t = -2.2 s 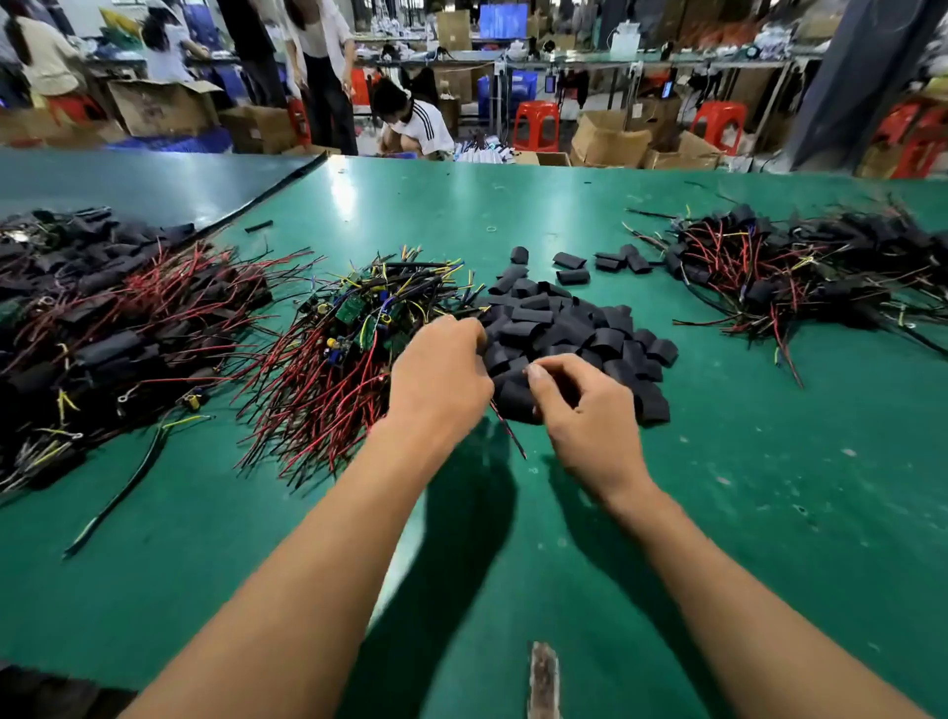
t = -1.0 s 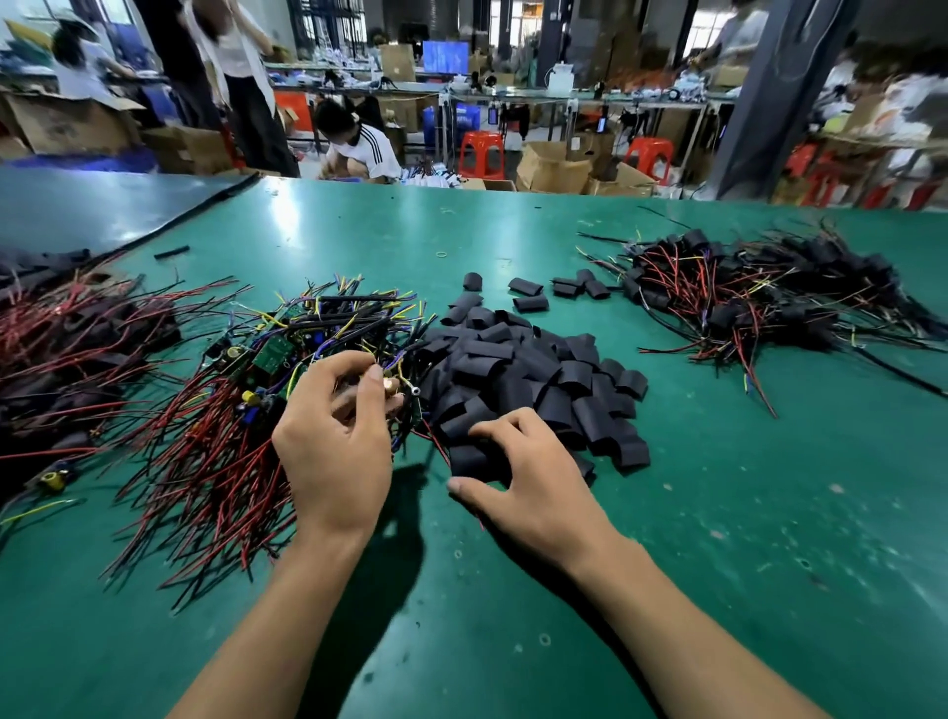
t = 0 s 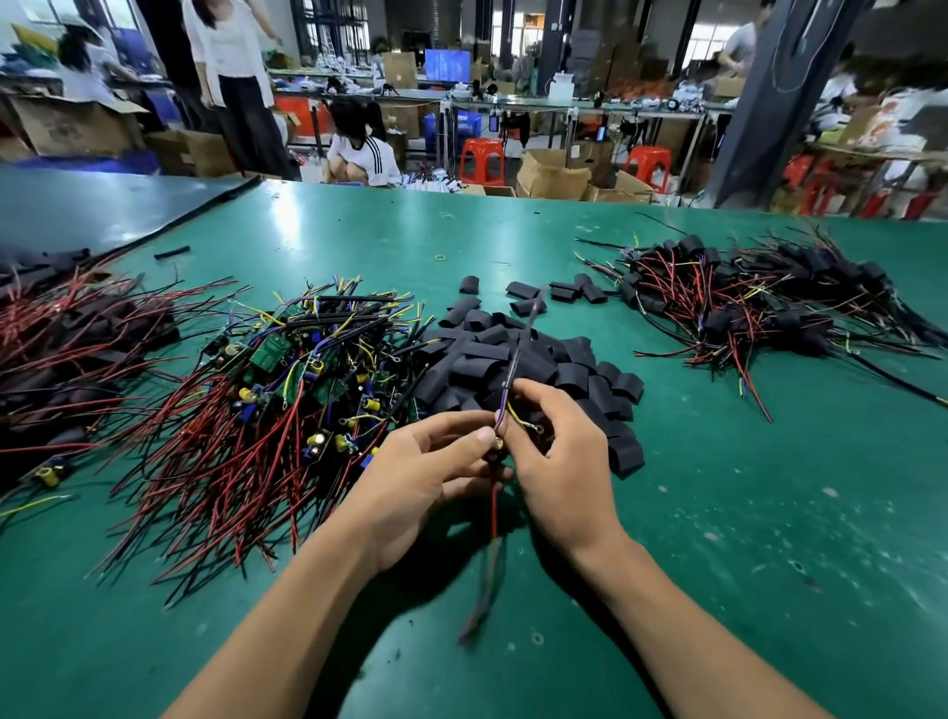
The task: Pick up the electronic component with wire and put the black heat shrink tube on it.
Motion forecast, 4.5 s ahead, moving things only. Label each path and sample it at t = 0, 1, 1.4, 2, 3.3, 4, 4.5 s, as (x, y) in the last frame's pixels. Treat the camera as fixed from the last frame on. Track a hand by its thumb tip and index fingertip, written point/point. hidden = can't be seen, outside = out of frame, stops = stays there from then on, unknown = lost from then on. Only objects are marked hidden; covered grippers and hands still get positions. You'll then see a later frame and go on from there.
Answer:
small circuit board with wires: (499, 440) (427, 389) (422, 383) (434, 391) (483, 399) stops
black heat shrink tube: (536, 426) (598, 378) (584, 374) (584, 377) (514, 397) (500, 405) (494, 401)
left hand: (488, 433)/(501, 426) (429, 397)/(413, 396) (421, 392)/(406, 392) (429, 399)/(413, 397) (474, 412)/(473, 400) (481, 413)/(477, 404) (472, 407)/(480, 392)
right hand: (502, 415)/(508, 387) (606, 365)/(607, 374) (590, 362)/(590, 378) (591, 365)/(588, 381) (521, 386)/(520, 388) (505, 391)/(501, 396) (493, 399)/(500, 392)

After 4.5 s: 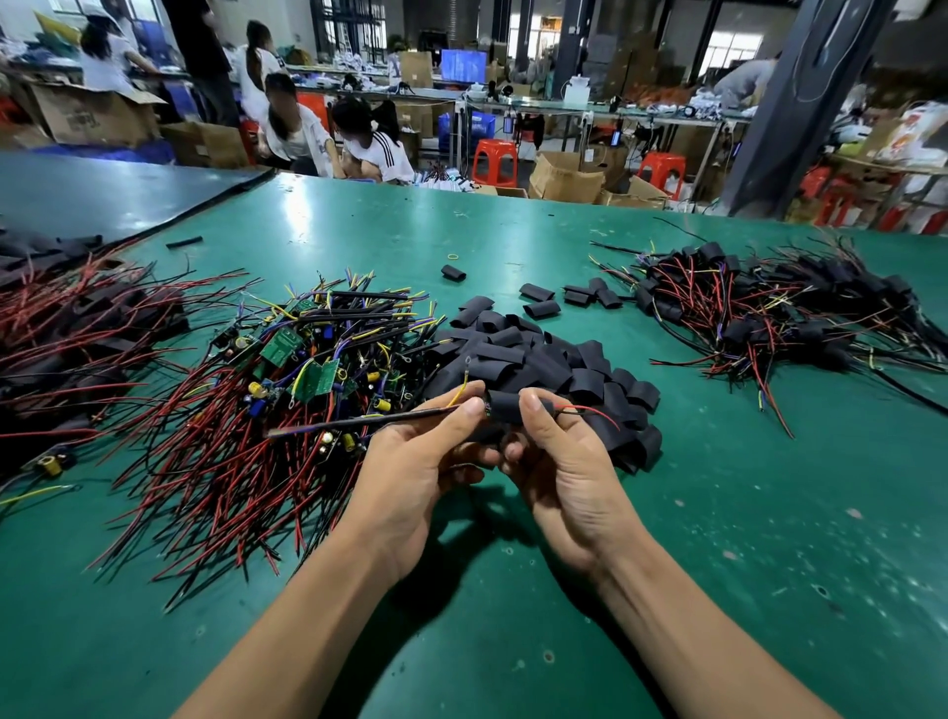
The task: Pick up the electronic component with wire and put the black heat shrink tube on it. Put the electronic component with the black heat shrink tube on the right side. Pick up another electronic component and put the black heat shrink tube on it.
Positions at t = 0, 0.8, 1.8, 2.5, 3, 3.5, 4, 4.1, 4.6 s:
small circuit board with wires: (496, 406) (484, 416) (773, 506) stops
black heat shrink tube: (508, 406) (493, 415) (773, 506) stops
pile of black heat shrink tubes: (541, 371) (541, 371) (541, 371) (523, 371) (530, 389) (539, 415) (553, 410) stops
left hand: (485, 412)/(493, 396) (470, 414)/(471, 410) (466, 439)/(478, 440) (545, 398)/(507, 351) (553, 403)/(518, 364) (532, 428)/(510, 390) (449, 440)/(460, 434) (460, 441)/(460, 454) (450, 429)/(454, 437)
right hand: (508, 405)/(514, 397) (498, 407)/(493, 414) (665, 425)/(647, 433) (473, 283)/(508, 284) (457, 326)/(467, 330) (486, 289)/(495, 324) (393, 385)/(397, 388) (354, 359)/(375, 382) (380, 326)/(396, 352)

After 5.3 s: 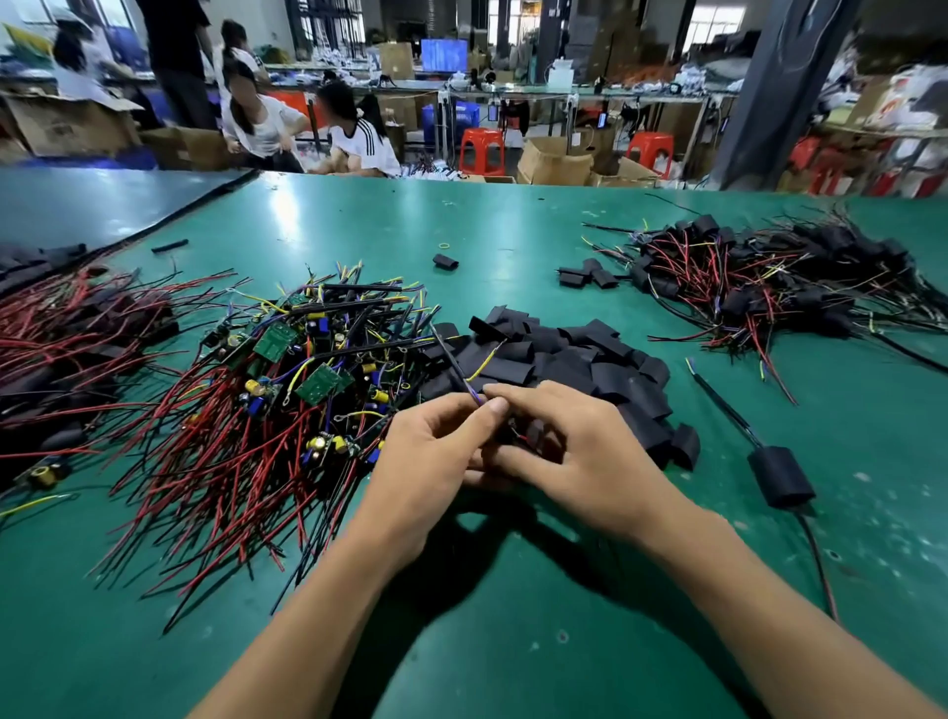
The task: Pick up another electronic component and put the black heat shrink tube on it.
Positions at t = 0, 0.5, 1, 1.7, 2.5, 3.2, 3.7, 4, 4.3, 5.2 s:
small circuit board with wires: (499, 420) (455, 389) (440, 379) (449, 375) (444, 366) (448, 374) (447, 373) (448, 375) (449, 377) (461, 377)
black heat shrink tube: hidden (577, 438) (626, 377) (626, 362) (622, 358) (621, 350) (615, 361) (618, 361) (619, 360) (592, 358)
left hand: (500, 405)/(518, 415) (431, 383)/(447, 373) (418, 379)/(432, 360) (432, 383)/(447, 358) (427, 373)/(440, 356) (431, 379)/(446, 361) (430, 381)/(445, 358) (430, 381)/(446, 358) (431, 382)/(449, 361) (444, 381)/(455, 360)
right hand: (498, 448)/(482, 391) (559, 460)/(559, 408) (593, 375)/(612, 357) (634, 358)/(617, 346) (644, 340)/(620, 364) (641, 335)/(626, 364) (636, 344)/(616, 371) (641, 342)/(617, 370) (646, 342)/(617, 366) (611, 345)/(596, 359)

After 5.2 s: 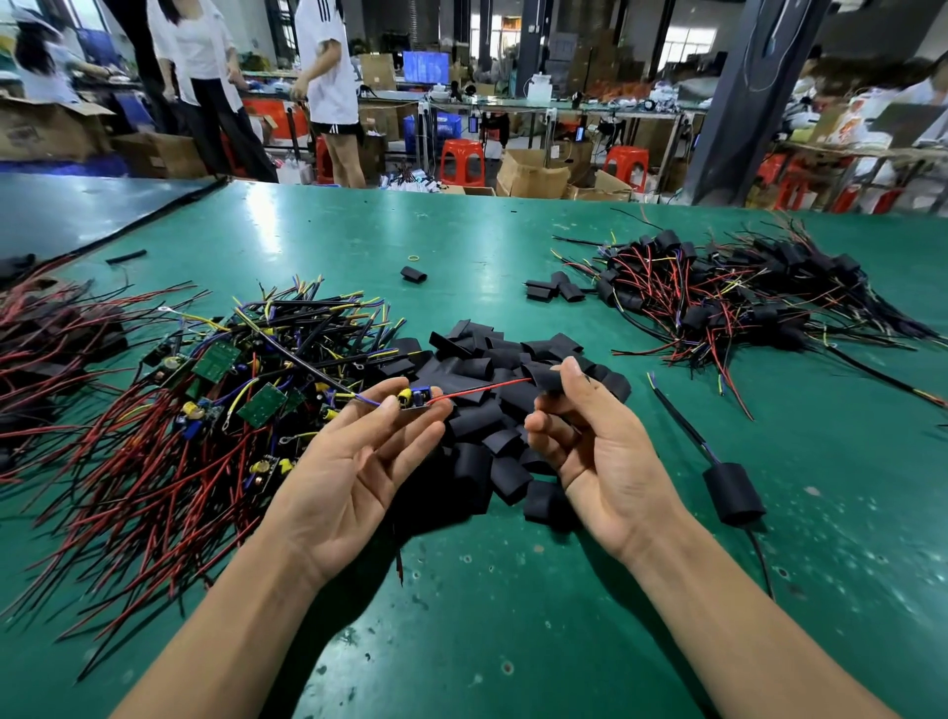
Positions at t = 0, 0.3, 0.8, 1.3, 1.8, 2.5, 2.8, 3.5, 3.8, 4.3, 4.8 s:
small circuit board with wires: (415, 397) (417, 401) (426, 392) (473, 417) (470, 415) (465, 421) (468, 418) (477, 424) (474, 427) (482, 424) (465, 427)
black heat shrink tube: (545, 378) (567, 377) (556, 380) (519, 408) (513, 407) (496, 415) (490, 416) (490, 424) (487, 426) (486, 424) (468, 427)
left hand: (396, 402)/(410, 380) (401, 411)/(411, 381) (412, 401)/(420, 378) (465, 430)/(459, 411) (459, 429)/(468, 417) (462, 436)/(460, 416) (463, 433)/(460, 414) (471, 434)/(478, 403) (471, 440)/(476, 412) (467, 431)/(479, 409) (447, 417)/(454, 417)
right hand: (562, 366)/(549, 379) (582, 367)/(571, 374) (565, 368)/(559, 378) (520, 397)/(525, 405) (514, 399)/(519, 403) (512, 398)/(501, 407) (496, 411)/(495, 407) (511, 392)/(468, 390) (501, 396)/(460, 399) (506, 395)/(467, 392) (481, 412)/(464, 423)

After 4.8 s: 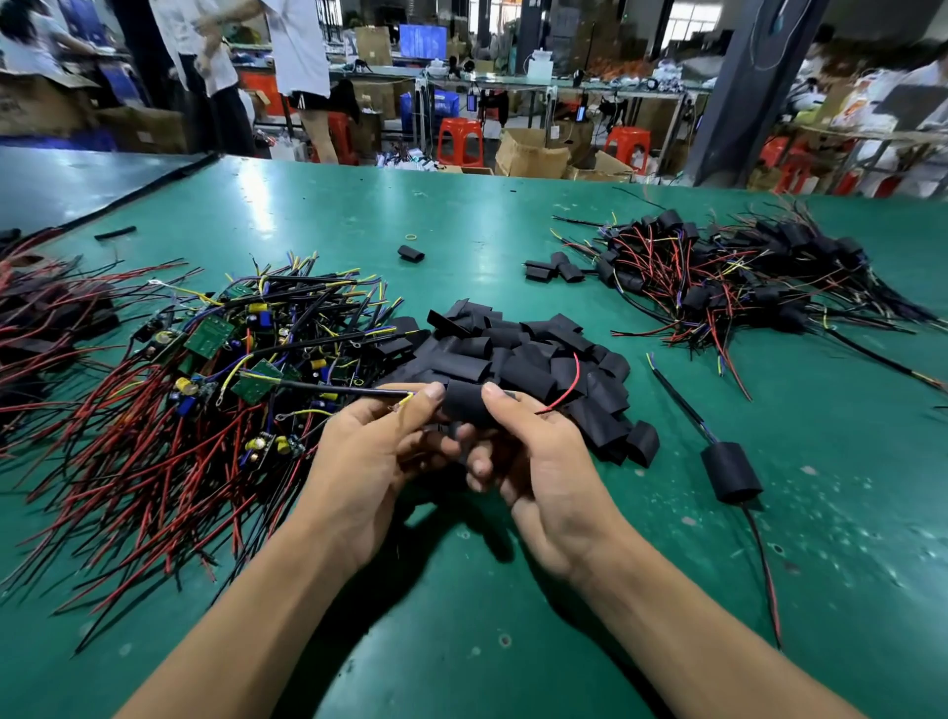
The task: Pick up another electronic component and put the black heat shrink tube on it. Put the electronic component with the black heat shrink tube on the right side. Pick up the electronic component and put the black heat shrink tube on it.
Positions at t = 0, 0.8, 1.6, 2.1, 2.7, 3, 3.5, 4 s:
small circuit board with wires: (462, 402) (690, 419) (680, 444) stops
black heat shrink tube: (465, 402) (691, 420) (679, 444) stops
small circuit board with wires: hidden hidden hidden (392, 414) (492, 450) (479, 426) (504, 434) (494, 431)
left hand: (444, 394)/(451, 394) (412, 411)/(416, 410) (344, 397)/(348, 395) (414, 381)/(418, 376) (514, 444)/(514, 436) (484, 427)/(481, 391) (507, 448)/(506, 411) (500, 447)/(494, 432)
right hand: (479, 388)/(461, 401) (703, 393)/(670, 406) (489, 437)/(495, 443) (483, 449)/(486, 443) (506, 458)/(485, 393) (508, 415)/(502, 392) (530, 401)/(507, 374) (514, 410)/(500, 406)

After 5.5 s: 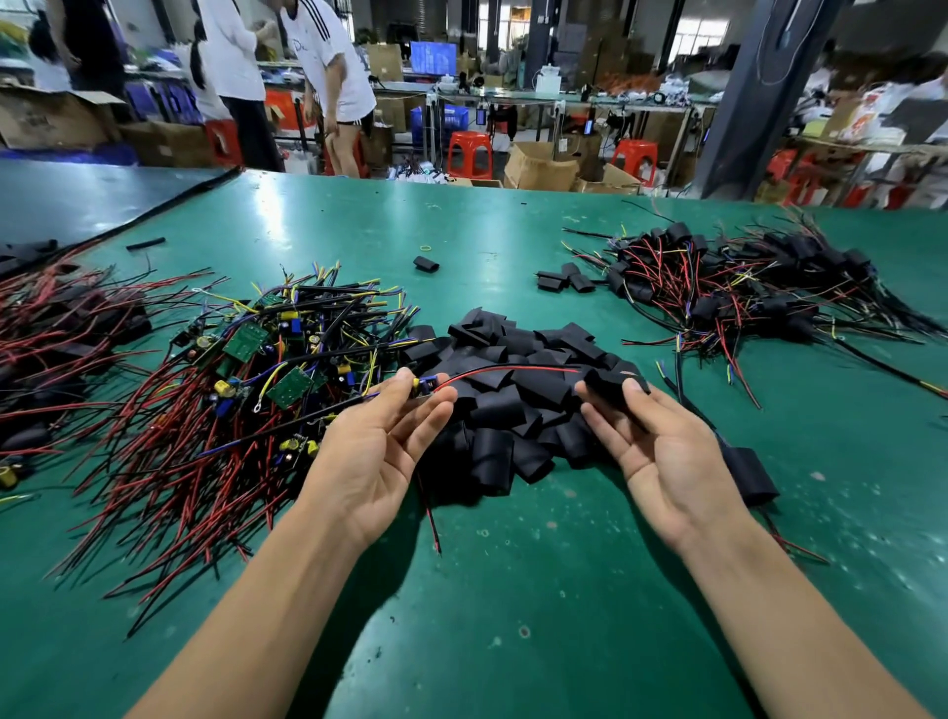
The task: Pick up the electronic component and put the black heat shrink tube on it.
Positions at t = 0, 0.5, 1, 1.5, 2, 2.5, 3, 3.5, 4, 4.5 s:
small circuit board with wires: (425, 385) (428, 388) (431, 388) (480, 392) (492, 389) (502, 401) (505, 404) (505, 400) (509, 413) (512, 426)
black heat shrink tube: (612, 390) (591, 384) (599, 381) (561, 388) (544, 395) (532, 402) (530, 402) (527, 399) (519, 413) (519, 427)
left hand: (413, 372)/(418, 383) (417, 375)/(425, 387) (420, 375)/(428, 387) (461, 402)/(478, 383) (473, 397)/(481, 388) (484, 410)/(489, 400) (492, 412)/(494, 407) (487, 412)/(499, 393) (490, 429)/(485, 409) (488, 434)/(492, 414)
right hand: (617, 384)/(614, 381) (604, 387)/(589, 377) (610, 383)/(587, 379) (565, 401)/(560, 380) (548, 408)/(540, 385) (538, 416)/(534, 392) (533, 421)/(536, 393) (556, 399)/(542, 376) (547, 398)/(520, 387) (518, 435)/(508, 450)

